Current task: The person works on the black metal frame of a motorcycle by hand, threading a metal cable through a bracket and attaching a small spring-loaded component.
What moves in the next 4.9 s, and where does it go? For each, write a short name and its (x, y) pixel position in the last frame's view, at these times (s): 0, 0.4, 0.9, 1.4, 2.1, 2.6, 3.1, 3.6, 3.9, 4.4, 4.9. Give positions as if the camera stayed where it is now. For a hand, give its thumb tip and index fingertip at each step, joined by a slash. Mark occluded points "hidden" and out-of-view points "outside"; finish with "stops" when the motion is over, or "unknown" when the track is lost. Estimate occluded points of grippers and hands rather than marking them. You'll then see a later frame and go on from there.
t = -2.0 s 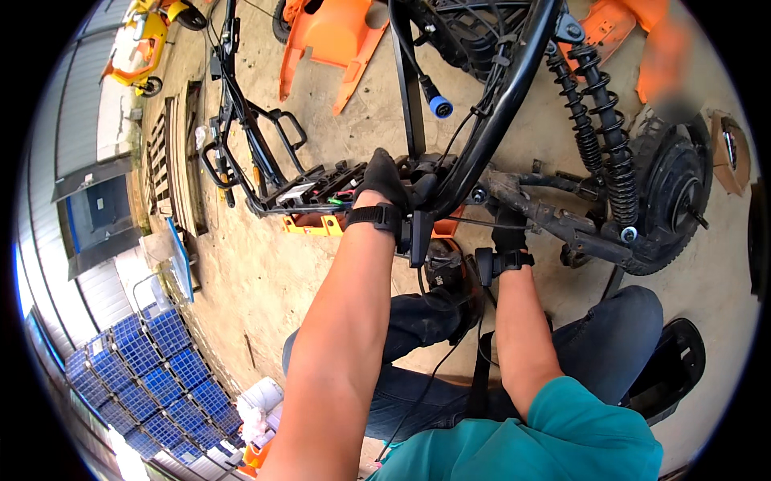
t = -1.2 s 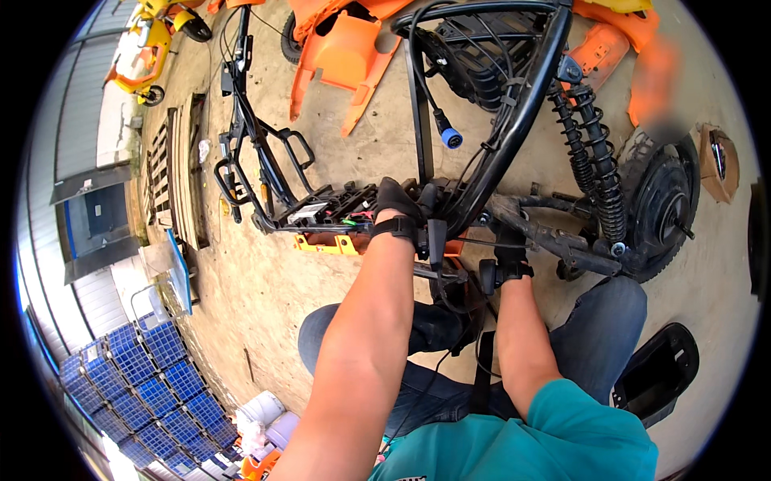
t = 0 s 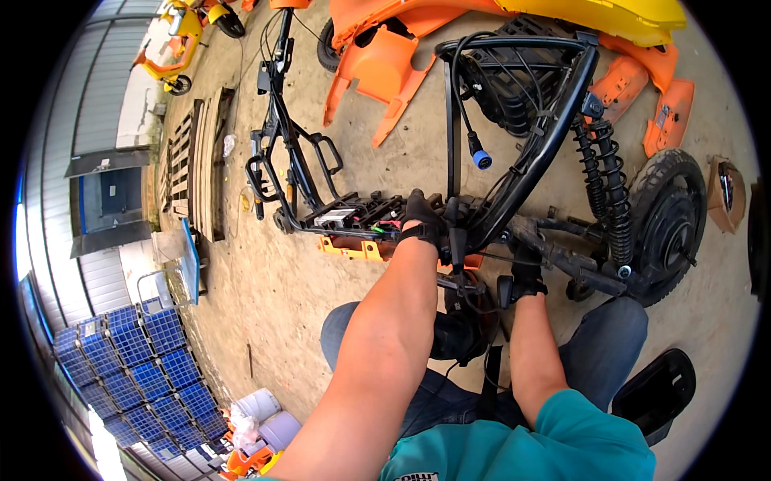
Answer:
left hand: (417, 189)/(437, 192) (422, 187)/(440, 190) (418, 189)/(439, 193) (420, 184)/(438, 194) (419, 185)/(431, 193) (479, 197)/(470, 194) (467, 187)/(472, 192) (479, 191)/(484, 193) (477, 189)/(475, 193) (472, 190)/(478, 195) (469, 186)/(479, 194)

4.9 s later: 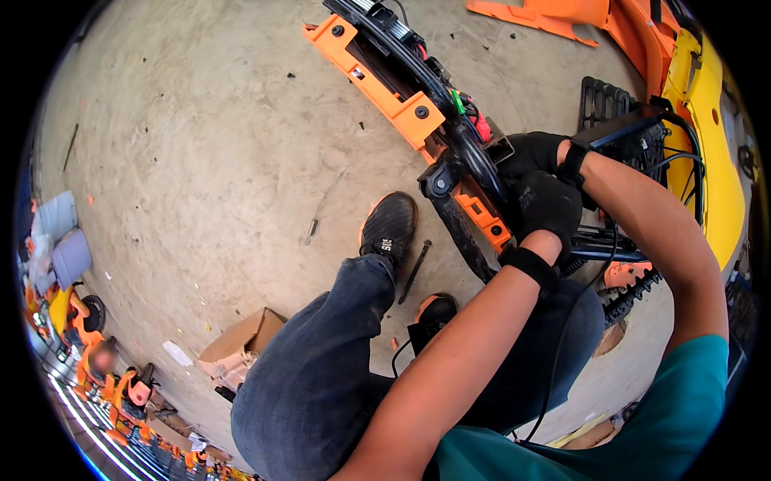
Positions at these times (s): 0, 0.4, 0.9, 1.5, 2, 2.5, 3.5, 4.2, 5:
left hand: (566, 180)/(556, 190) (555, 171)/(547, 173) (566, 178)/(552, 174) (545, 194)/(547, 158) (569, 202)/(560, 191) (576, 212)/(565, 195) (513, 167)/(504, 161) stops
right hand: (490, 171)/(491, 166) (537, 152)/(527, 149) (584, 315)/(570, 308) (472, 252)/(470, 238) (493, 239)/(488, 226) (512, 243)/(506, 225) (491, 250)/(496, 238) (485, 244)/(493, 227) (503, 255)/(502, 241)

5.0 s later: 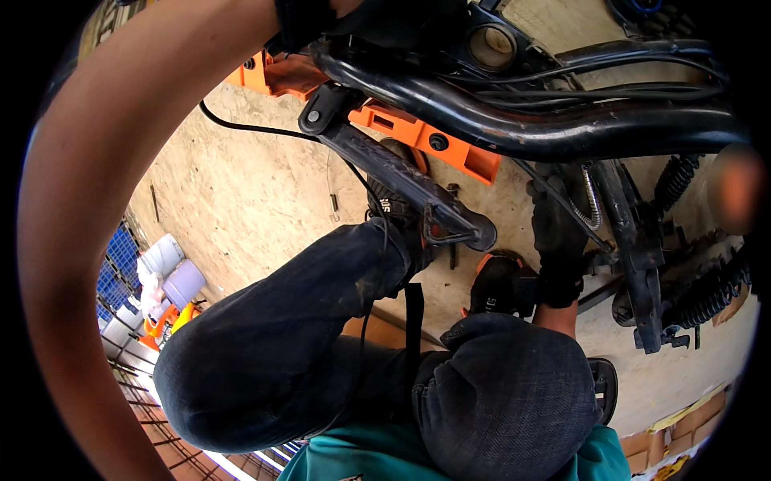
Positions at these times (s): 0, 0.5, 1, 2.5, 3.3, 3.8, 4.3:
silver metal-coil sheathed cable: (592, 202) (592, 191) (586, 190) (567, 181) (562, 177) (561, 177) (568, 188)
left hand: (453, 35)/(444, 34) (447, 39)/(444, 36) (448, 44)/(446, 37) (465, 85)/(483, 57) (472, 65)/(481, 50) (427, 46)/(440, 54) (421, 50)/(435, 52)
right hand: (560, 184)/(557, 163) (576, 167)/(566, 145) (571, 158)/(560, 135) (546, 155)/(564, 142) (561, 157)/(567, 145) (568, 166)/(552, 149) (553, 167)/(559, 152)

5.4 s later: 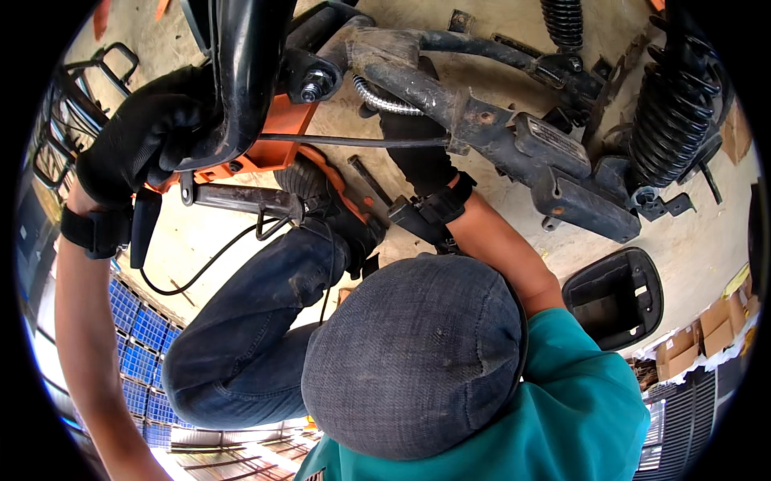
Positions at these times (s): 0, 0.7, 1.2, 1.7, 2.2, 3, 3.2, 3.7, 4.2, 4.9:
silver metal-coil sheathed cable: (379, 101) (359, 91) (385, 84) (415, 97) (430, 99) (435, 101) (435, 100) (421, 94) (415, 93) (414, 93)
left hand: (193, 143)/(204, 110) (183, 151)/(198, 105) (184, 125)/(205, 92) (193, 81)/(216, 84) (200, 112)/(225, 88) (190, 109)/(215, 77) (188, 116)/(216, 82) (193, 136)/(211, 98) (206, 99)/(215, 80) (224, 105)/(224, 87)
right hand: (378, 108)/(374, 86) (372, 107)/(371, 84) (371, 103)/(375, 80) (399, 81)/(385, 67) (401, 95)/(396, 76) (406, 87)/(392, 72) (408, 78)/(389, 70) (413, 70)/(386, 67) (407, 75)/(381, 76) (386, 88)/(373, 74)

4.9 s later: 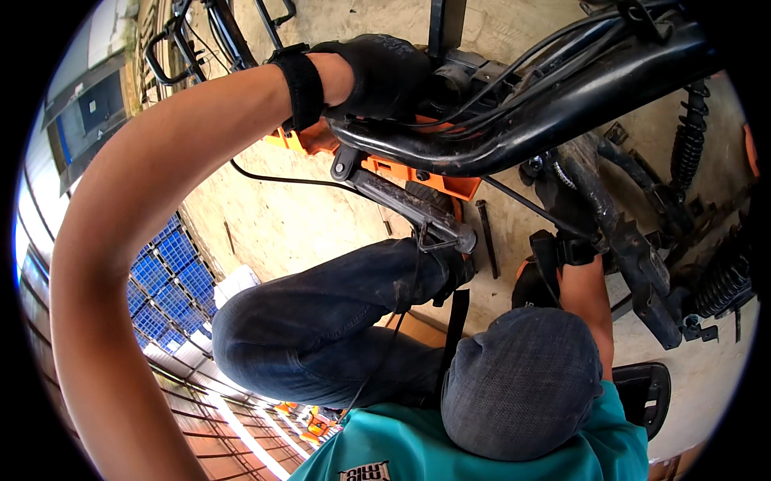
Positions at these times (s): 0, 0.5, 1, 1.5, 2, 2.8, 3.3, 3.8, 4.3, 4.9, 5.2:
silver metal-coil sheathed cable: (561, 174) (561, 173) (560, 181) (544, 190) (542, 181) (536, 158) (540, 152) (543, 163) (554, 152) (556, 143) (548, 138)
left hand: (410, 107)/(410, 89) (416, 108)/(414, 85) (409, 107)/(409, 86) (409, 107)/(411, 87) (397, 107)/(400, 92) (395, 102)/(406, 91) (422, 101)/(430, 94) (398, 101)/(411, 93) (393, 93)/(412, 81) (406, 92)/(421, 77) (390, 81)/(406, 77)
right hand: (543, 161)/(533, 142) (545, 146)/(523, 140) (554, 162)/(536, 154) (530, 178)/(529, 161) (528, 178)/(522, 157) (527, 150)/(518, 131) (527, 145)/(508, 130) (529, 161)/(535, 144) (542, 155)/(526, 139) (563, 137)/(558, 110) (532, 127)/(534, 110)

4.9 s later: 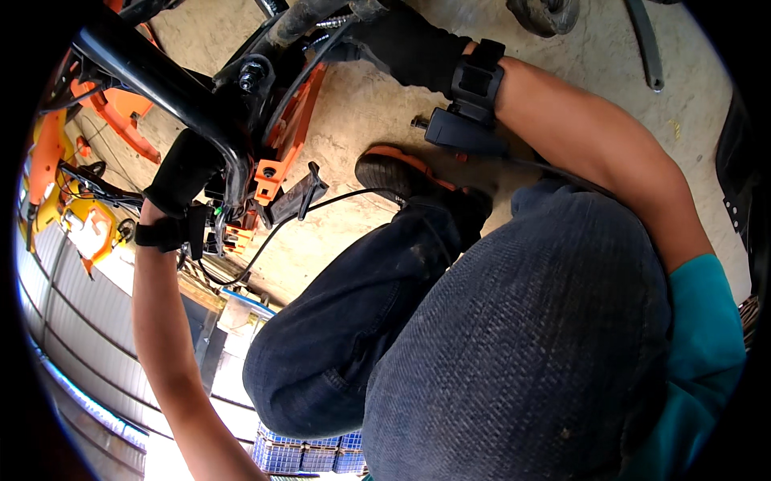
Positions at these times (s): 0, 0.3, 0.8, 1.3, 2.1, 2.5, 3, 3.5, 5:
silver metal-coil sheathed cable: (336, 22) (332, 28) (325, 38) (351, 61) (365, 32) (355, 30) (380, 39) (386, 43) (409, 39)
left hand: (235, 140)/(240, 120) (232, 144)/(240, 128) (229, 149)/(236, 136) (233, 150)/(241, 143) (227, 155)/(236, 142) (218, 165)/(226, 149) (236, 168)/(237, 142) (243, 171)/(255, 149) (220, 157)/(225, 144)
right hand: (320, 15)/(302, 12) (327, 38)/(320, 28) (347, 49)/(345, 38) (329, 39)/(318, 38) (352, 60)/(343, 53) (336, 55)/(338, 61) (359, 68)/(356, 63) (365, 68)/(361, 68) (388, 66)/(380, 59)

